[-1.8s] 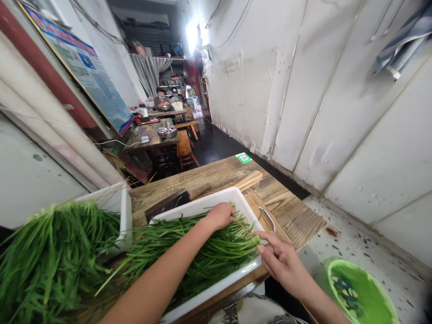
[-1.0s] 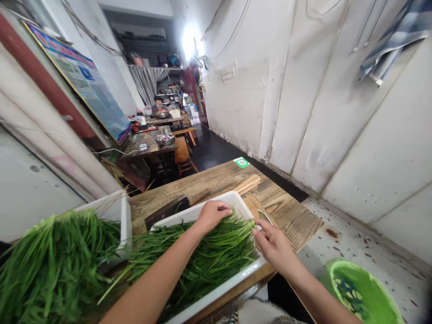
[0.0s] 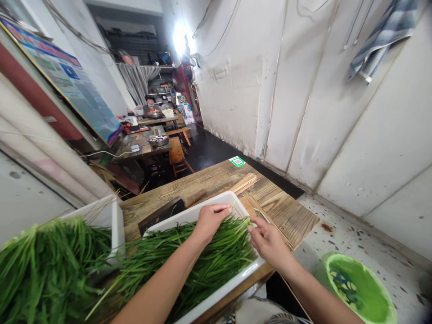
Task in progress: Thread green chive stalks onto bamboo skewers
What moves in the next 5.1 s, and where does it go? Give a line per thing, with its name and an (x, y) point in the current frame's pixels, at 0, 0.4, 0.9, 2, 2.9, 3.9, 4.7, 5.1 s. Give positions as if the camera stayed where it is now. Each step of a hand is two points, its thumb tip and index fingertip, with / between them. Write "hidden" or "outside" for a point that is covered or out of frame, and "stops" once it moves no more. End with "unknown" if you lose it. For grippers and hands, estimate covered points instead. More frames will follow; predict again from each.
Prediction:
bamboo skewer threaded with green chives: (223, 237) (224, 238) (224, 238) (226, 261) (224, 238) (224, 238) (225, 254) (227, 251)
left hand: (232, 210)/(232, 206) (232, 210)/(232, 206) (232, 210)/(232, 205) (230, 221)/(234, 221) (231, 211)/(231, 207) (232, 210)/(231, 205) (229, 219)/(232, 218) (232, 227)/(234, 229)
right hand: (244, 227)/(240, 222) (245, 227)/(240, 222) (245, 227)/(241, 222) (252, 263)/(243, 253) (243, 223)/(240, 223) (244, 224)/(240, 222) (251, 252)/(242, 242) (253, 251)/(244, 241)

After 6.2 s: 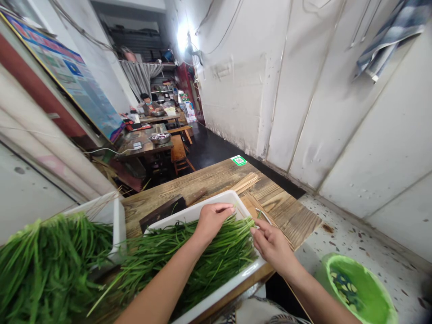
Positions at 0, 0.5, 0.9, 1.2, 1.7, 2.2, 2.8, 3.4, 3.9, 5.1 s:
left hand: (235, 209)/(235, 206) (234, 209)/(235, 206) (239, 215)/(243, 212) (233, 219)/(236, 212) (230, 224)/(235, 217) (228, 214)/(231, 217) (236, 206)/(239, 208) (236, 207)/(239, 208) (237, 207)/(239, 207) (229, 215)/(234, 211)
right hand: (249, 228)/(243, 226) (248, 228)/(244, 227) (249, 224)/(244, 217) (251, 227)/(244, 220) (251, 226)/(246, 219) (252, 225)/(246, 218) (251, 228)/(244, 222) (250, 229)/(243, 223) (250, 230)/(244, 224) (255, 238)/(248, 225)

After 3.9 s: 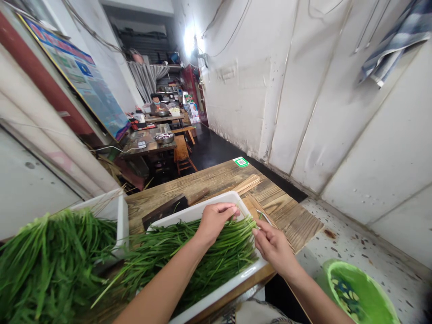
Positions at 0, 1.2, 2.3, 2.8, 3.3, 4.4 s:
left hand: (238, 208)/(241, 208) (230, 215)/(235, 212) (239, 212)/(240, 209) (240, 212)/(239, 208) (239, 212)/(240, 209) (244, 217)/(246, 213)
right hand: (251, 230)/(245, 225) (256, 239)/(249, 226) (254, 232)/(248, 226) (254, 232)/(248, 226) (254, 232)/(247, 227) (254, 229)/(250, 228)

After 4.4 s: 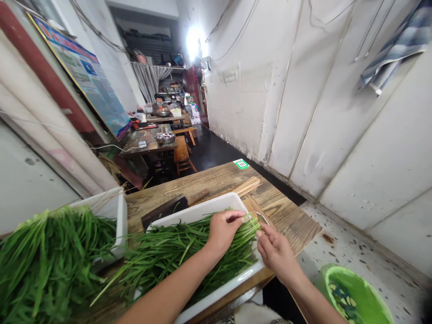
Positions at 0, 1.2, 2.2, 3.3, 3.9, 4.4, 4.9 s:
bamboo skewer threaded with green chives: (232, 243) (232, 243) (231, 242) (231, 243) (229, 241) (215, 225) (250, 137)
left hand: (244, 219)/(246, 215) (240, 213)/(241, 210) (240, 213)/(243, 211) (240, 215)/(242, 227) (248, 223)/(250, 231) (233, 227)/(234, 221) (216, 243)/(218, 239)
right hand: (254, 230)/(250, 230) (256, 232)/(248, 231) (255, 233)/(247, 229) (255, 234)/(247, 230) (255, 231)/(249, 218) (257, 217)/(247, 220) (305, 118)/(290, 126)

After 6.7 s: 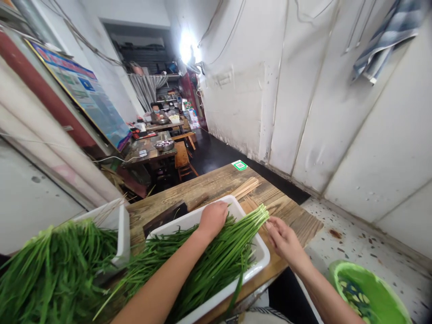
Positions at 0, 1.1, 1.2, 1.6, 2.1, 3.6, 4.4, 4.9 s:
left hand: (228, 210)/(230, 211) (240, 204)/(238, 201) (240, 204)/(237, 201) (238, 204)/(236, 200) (237, 204)/(235, 200) (237, 205)/(239, 204) (238, 206)/(239, 204) (238, 210)/(242, 205)
right hand: (266, 223)/(262, 221) (256, 228)/(245, 225) (255, 228)/(245, 223) (255, 228)/(245, 222) (255, 228)/(245, 224) (255, 228)/(246, 225) (255, 229)/(246, 225) (253, 224)/(245, 220)

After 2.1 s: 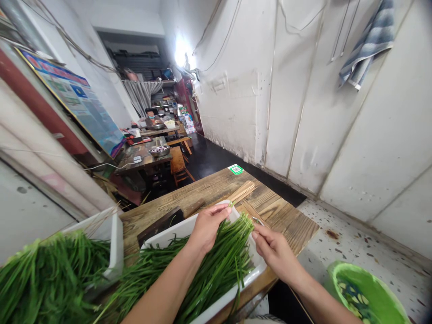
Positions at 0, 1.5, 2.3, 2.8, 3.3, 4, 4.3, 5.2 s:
bamboo skewer threaded with green chives: (224, 250) (223, 250) (224, 251) (226, 250) (231, 263) (234, 259) (231, 257) (228, 253)
left hand: (233, 209)/(231, 205) (233, 210)/(235, 209) (233, 211)/(235, 208) (234, 215)/(238, 209) (223, 225)/(225, 229) (217, 221)/(218, 222) (218, 227)/(221, 227) (229, 214)/(240, 211)
right hand: (251, 233)/(241, 228) (251, 232)/(243, 230) (251, 233)/(242, 229) (249, 229)/(242, 225) (275, 265)/(262, 256) (273, 258)/(260, 247) (270, 255)/(257, 247) (263, 239)/(252, 233)

